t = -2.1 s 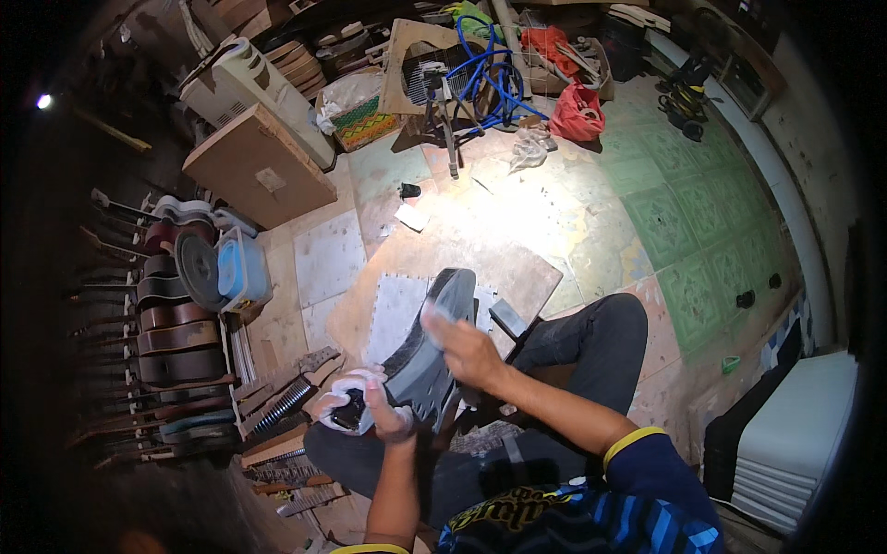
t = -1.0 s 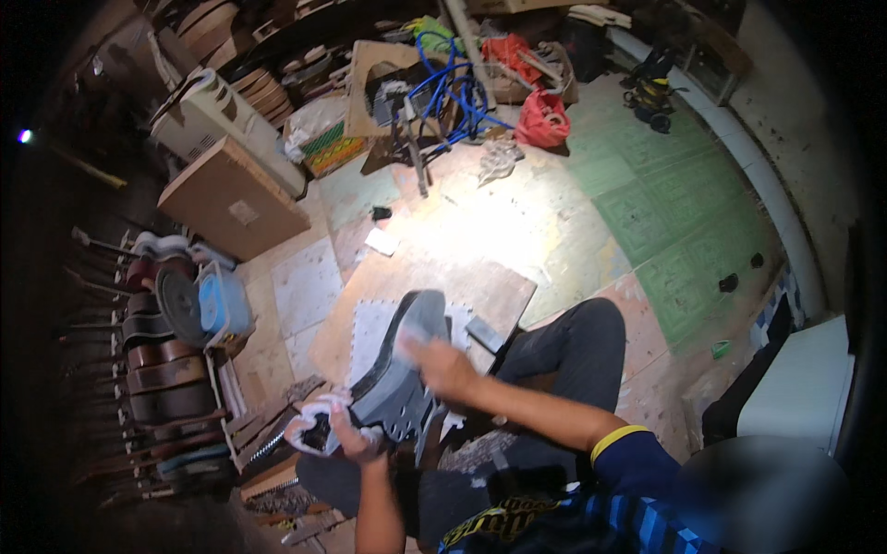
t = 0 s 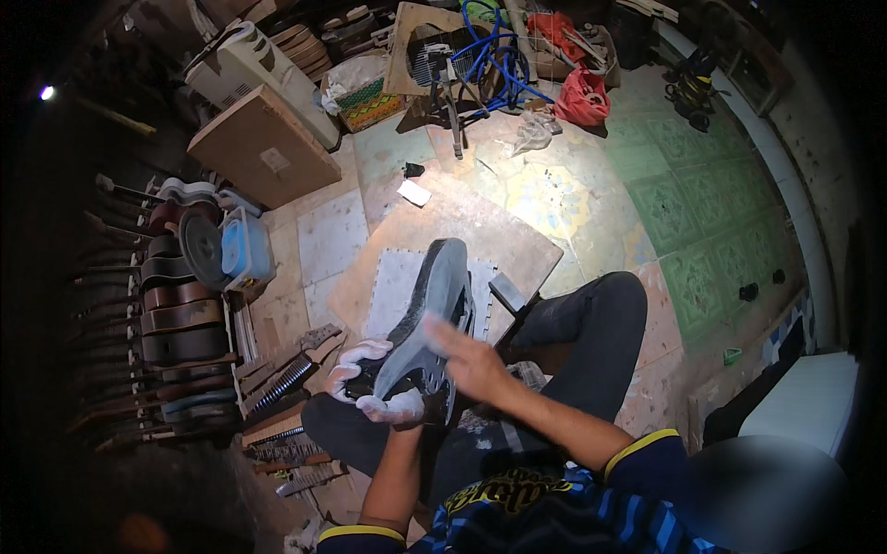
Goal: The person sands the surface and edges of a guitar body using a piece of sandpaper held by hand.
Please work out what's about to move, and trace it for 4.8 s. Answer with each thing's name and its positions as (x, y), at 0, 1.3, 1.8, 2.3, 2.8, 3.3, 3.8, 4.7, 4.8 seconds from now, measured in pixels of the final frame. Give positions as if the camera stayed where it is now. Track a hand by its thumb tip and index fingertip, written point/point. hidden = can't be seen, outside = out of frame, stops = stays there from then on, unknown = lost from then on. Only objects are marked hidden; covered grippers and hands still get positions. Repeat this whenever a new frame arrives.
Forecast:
grey electric guitar body: (434, 319) (424, 314) (421, 323) (416, 325) (412, 332) (408, 320) (411, 316) stops
folded grey sandpaper: (434, 332) (411, 335) (435, 311) (428, 332) (414, 324) (441, 270) (442, 261) (440, 252) (430, 281)
left hand: (386, 359)/(375, 333) (380, 363)/(361, 355) (367, 372)/(349, 357) (368, 355)/(368, 339) (329, 348)/(336, 343) (328, 337)/(304, 340) (321, 331)/(301, 333) (335, 330)/(315, 330) (341, 327)/(322, 326)
right hand: (454, 365)/(424, 327) (444, 360)/(412, 325) (449, 355)/(423, 316) (449, 352)/(421, 320) (442, 340)/(414, 311) (454, 305)/(430, 280) (452, 294)/(429, 271) (444, 299)/(430, 259) (442, 307)/(429, 264)

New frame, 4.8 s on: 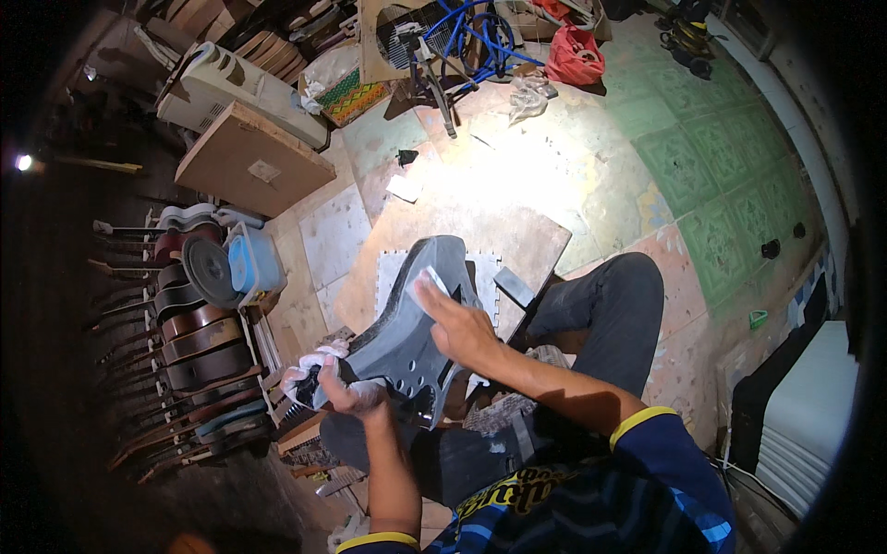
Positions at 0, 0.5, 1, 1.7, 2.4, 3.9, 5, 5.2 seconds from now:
grey electric guitar body: (409, 337) (411, 332) (412, 328) (413, 328) (412, 328) (429, 336) stops
folded grey sandpaper: (427, 288) (428, 253) (429, 251) (436, 269) (433, 250) (427, 350) (419, 359) (416, 371)
left hand: (335, 358)/(315, 362) (327, 354)/(303, 356) (333, 351)/(309, 354) (341, 351)/(320, 348) (341, 346)/(316, 347) (369, 420)/(373, 364) (388, 390)/(393, 351) (407, 377)/(414, 346)
right hand: (444, 312)/(423, 272) (442, 292)/(423, 250) (446, 285)/(431, 240) (449, 292)/(432, 249) (447, 283)/(433, 240) (454, 396)/(409, 363) (451, 396)/(403, 367) (456, 395)/(407, 371)

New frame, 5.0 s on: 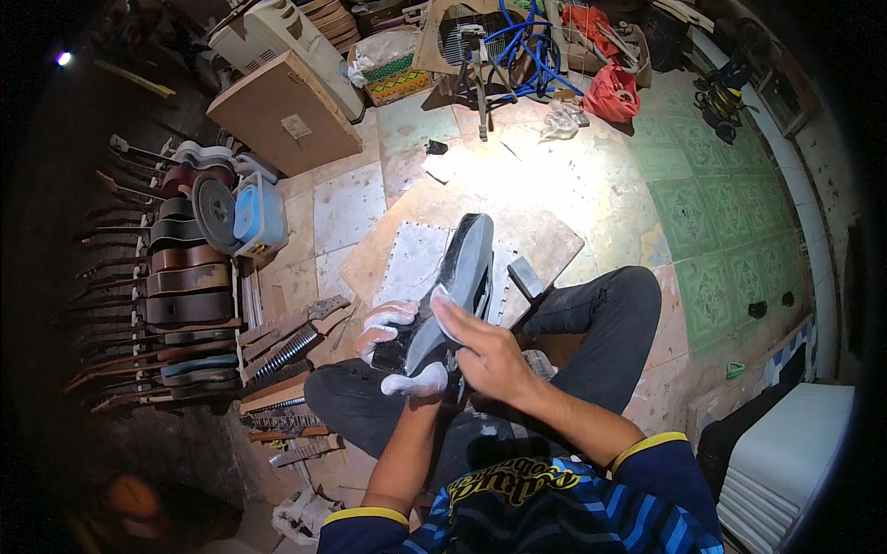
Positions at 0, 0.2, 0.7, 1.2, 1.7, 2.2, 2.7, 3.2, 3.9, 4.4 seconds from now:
grey electric guitar body: (457, 288) (454, 295) (447, 304) (452, 303) (451, 308) (456, 304) (450, 304) (463, 299) (451, 304) (460, 297)
folded grey sandpaper: (445, 312) (433, 328) (479, 241) (453, 291) (486, 244) (502, 239) (472, 266) (461, 308) (480, 264) (426, 334)
left hand: (404, 341)/(412, 306) (421, 334)/(431, 309) (407, 342)/(398, 316) (424, 345)/(424, 321) (426, 340)/(428, 315) (401, 330)/(397, 305) (402, 328)/(399, 301) (447, 346)/(461, 324) (433, 328)/(441, 300) (433, 333)/(437, 305)
right hand: (466, 357)/(431, 314) (466, 360)/(427, 325) (487, 276)/(461, 250) (482, 306)/(449, 279) (498, 287)/(475, 253) (506, 276)/(486, 241) (493, 287)/(471, 253) (477, 345)/(446, 303) (487, 311)/(463, 266) (461, 376)/(422, 335)

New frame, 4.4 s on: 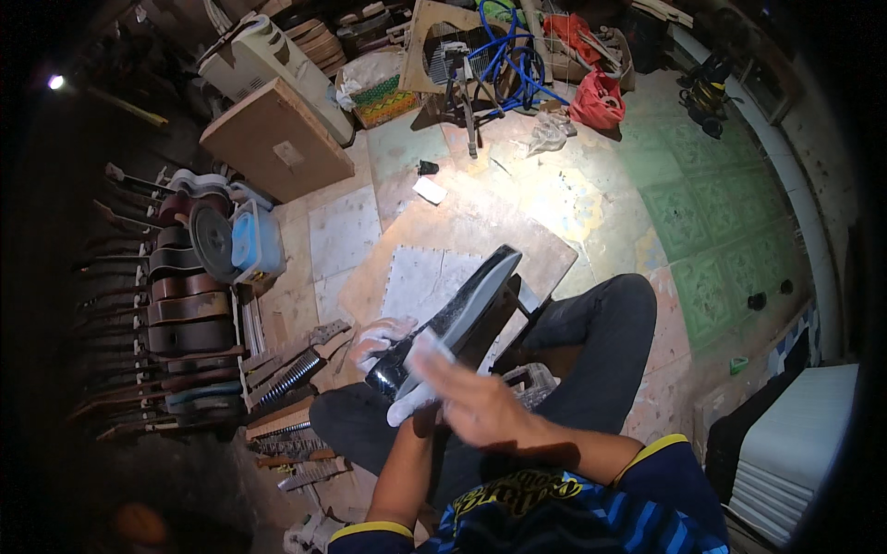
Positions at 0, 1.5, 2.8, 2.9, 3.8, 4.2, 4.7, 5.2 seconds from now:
grey electric guitar body: (460, 316) (455, 330) (476, 302) (475, 304) (471, 296) (471, 297) (469, 298) (454, 313)
folded grey sandpaper: (427, 355) (497, 263) (455, 342) (451, 363) (448, 336) (446, 359) (441, 350) (493, 236)
left hand: (434, 353)/(437, 325) (433, 359)/(434, 333) (472, 353)/(475, 331) (473, 354)/(475, 331) (468, 341)/(469, 319) (468, 341)/(468, 319) (458, 342)/(455, 321) (433, 330)/(423, 313)
right hand: (463, 393)/(424, 355) (507, 296)/(487, 264) (487, 390)/(441, 360) (486, 401)/(437, 375) (477, 374)/(433, 346) (471, 398)/(427, 371) (467, 394)/(423, 366) (503, 267)/(480, 235)

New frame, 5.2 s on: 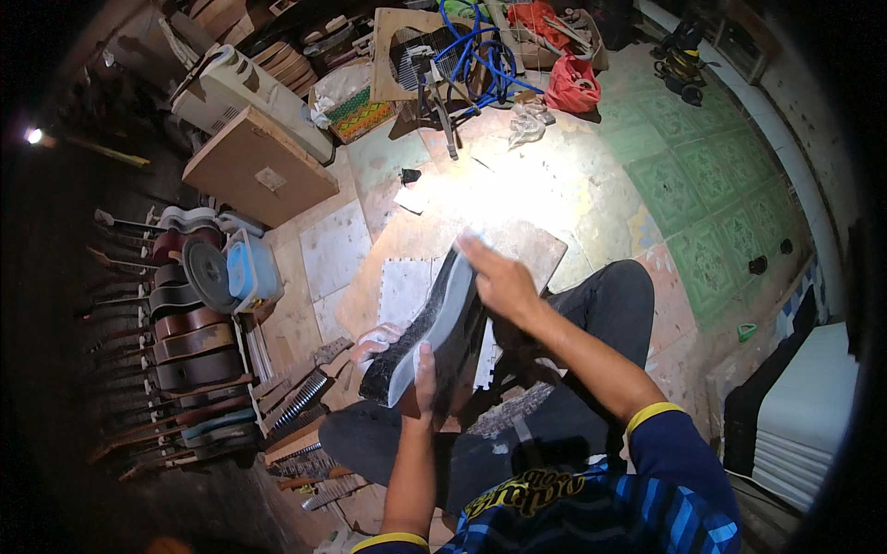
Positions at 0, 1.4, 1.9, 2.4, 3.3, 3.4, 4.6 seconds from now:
grey electric guitar body: (441, 325) (407, 295) (413, 306) (417, 308) (424, 310) (426, 324) (436, 332)
folded grey sandpaper: (470, 242) hidden (497, 295) (498, 296) (503, 289) (521, 275) (422, 390)
left hand: (422, 345)/(410, 329) (333, 292)/(346, 308) (372, 311)/(356, 312) (351, 321)/(328, 315) (383, 349)/(356, 313) (402, 368)/(376, 324) (404, 399)/(371, 375)

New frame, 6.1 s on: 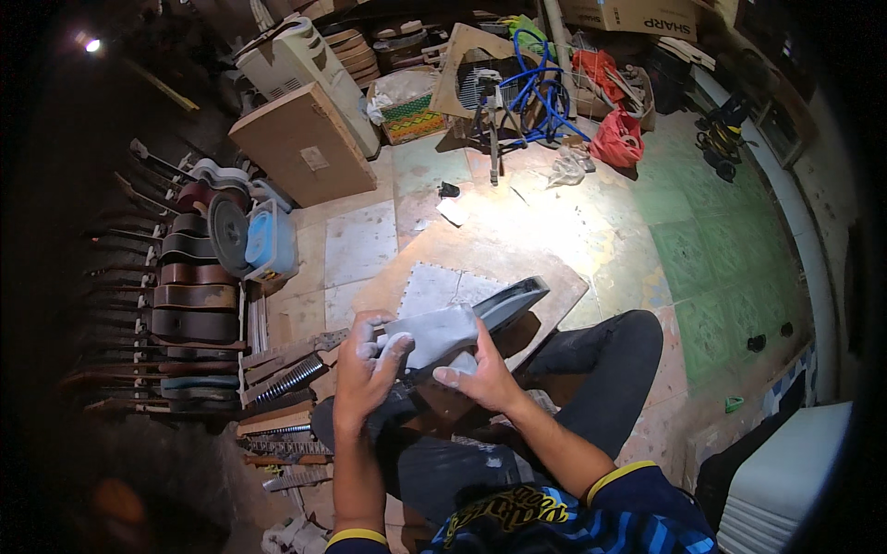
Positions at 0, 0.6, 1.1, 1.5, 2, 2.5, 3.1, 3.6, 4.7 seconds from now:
grey electric guitar body: (485, 316) (486, 319) (452, 340) (458, 351) (469, 325) (487, 329) (485, 329) (484, 333) (478, 327)
folded grey sandpaper: (432, 338) (439, 345) (481, 395) (506, 341) (492, 361) (465, 415) (477, 409) (486, 428) (487, 382)
left hand: (406, 335)/(393, 322) (424, 348)/(405, 331) (435, 368)/(384, 347) (449, 365)/(418, 350) (480, 355)/(453, 341) (492, 358)/(487, 349) (497, 352)/(481, 338) (506, 347)/(477, 334) (509, 362)/(481, 341)
right hand: (435, 370)/(453, 307) (473, 332)/(447, 303) (509, 393)/(463, 359) (514, 328)/(502, 314) (488, 380)/(488, 336) (469, 439)/(455, 396) (483, 442)/(449, 409) (496, 458)/(462, 427) (485, 409)/(489, 362)

